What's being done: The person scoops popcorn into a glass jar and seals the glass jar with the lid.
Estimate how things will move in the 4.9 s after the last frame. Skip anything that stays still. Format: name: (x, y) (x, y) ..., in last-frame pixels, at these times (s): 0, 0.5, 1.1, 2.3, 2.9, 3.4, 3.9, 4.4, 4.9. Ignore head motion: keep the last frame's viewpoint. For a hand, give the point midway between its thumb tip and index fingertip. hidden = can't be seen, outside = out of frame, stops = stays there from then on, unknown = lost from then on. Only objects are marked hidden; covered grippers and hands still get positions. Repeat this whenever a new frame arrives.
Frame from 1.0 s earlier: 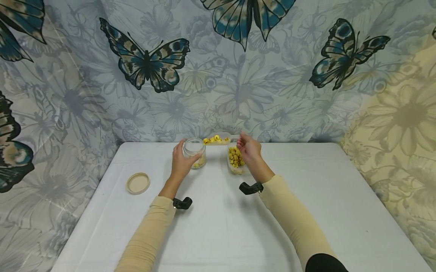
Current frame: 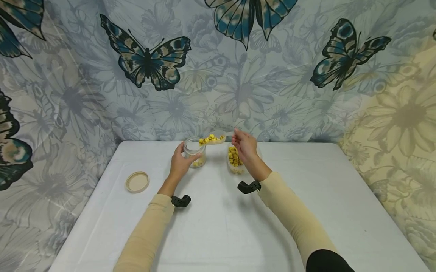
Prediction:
clear plastic scoop: (216, 139) (212, 138) (210, 136) (211, 134) (214, 134) (214, 134) (217, 134) (223, 133) (230, 132)
right hand: (241, 129) (234, 124) (227, 120) (232, 121) (236, 123) (238, 123) (243, 122) (249, 121) (256, 120)

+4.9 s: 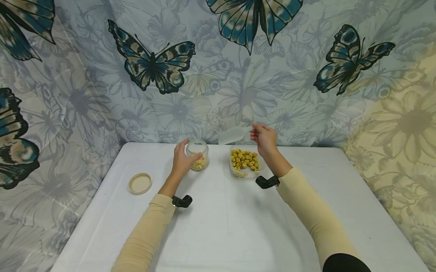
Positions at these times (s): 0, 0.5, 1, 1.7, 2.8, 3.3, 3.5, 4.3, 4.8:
clear plastic scoop: (233, 135) (242, 134) (251, 135) (260, 138) (264, 142) (261, 143) (261, 144) (254, 155) (250, 160)
left hand: (201, 146) (212, 142) (225, 142) (235, 151) (240, 160) (241, 161) unknown
right hand: (259, 123) (267, 121) (277, 123) (285, 127) (284, 130) (275, 130) (274, 130) (272, 141) (266, 150)

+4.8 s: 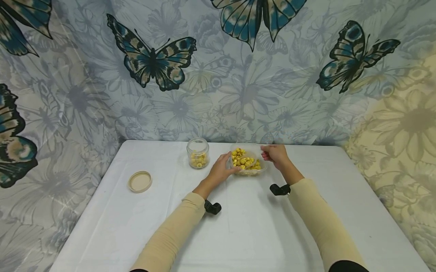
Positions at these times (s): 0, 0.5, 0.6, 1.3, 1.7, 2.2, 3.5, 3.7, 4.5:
right hand: (267, 148) (270, 150) (270, 151) (277, 150) (279, 150) stops

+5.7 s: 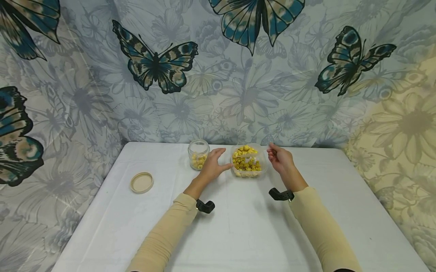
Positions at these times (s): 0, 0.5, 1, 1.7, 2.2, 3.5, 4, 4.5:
clear plastic scoop: (249, 151) (249, 151) (249, 150) (247, 147) (242, 144) (229, 141) (224, 141) (222, 141)
left hand: (235, 156) (234, 155) (234, 153) (229, 149) (222, 147) (204, 146) stops
right hand: (277, 144) (277, 143) (276, 143) (275, 140) (270, 137) (257, 134) (251, 135) (248, 133)

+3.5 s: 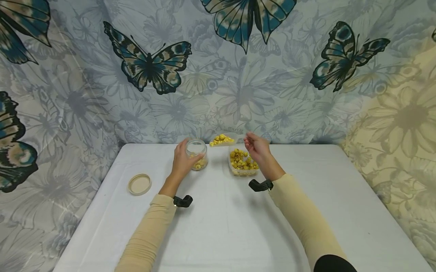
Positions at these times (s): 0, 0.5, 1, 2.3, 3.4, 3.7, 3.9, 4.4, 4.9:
clear plastic scoop: (225, 140) (221, 140) (219, 141) (211, 138) (212, 137) (213, 136) (214, 136) (216, 135) (222, 135)
right hand: (253, 132) (247, 133) (244, 131) (228, 122) (234, 121) (235, 122) (237, 121) (240, 120) (247, 121)

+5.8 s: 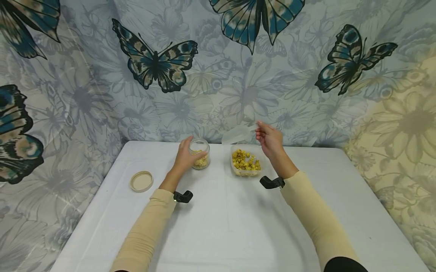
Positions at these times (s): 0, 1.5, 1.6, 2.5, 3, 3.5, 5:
clear plastic scoop: (237, 134) (259, 143) (259, 144) (259, 152) (258, 156) (250, 160) (249, 157)
left hand: (205, 143) (237, 154) (238, 155) (242, 161) unknown
right hand: (264, 122) (282, 131) (282, 131) (268, 138) (272, 142) (269, 150) (271, 149)

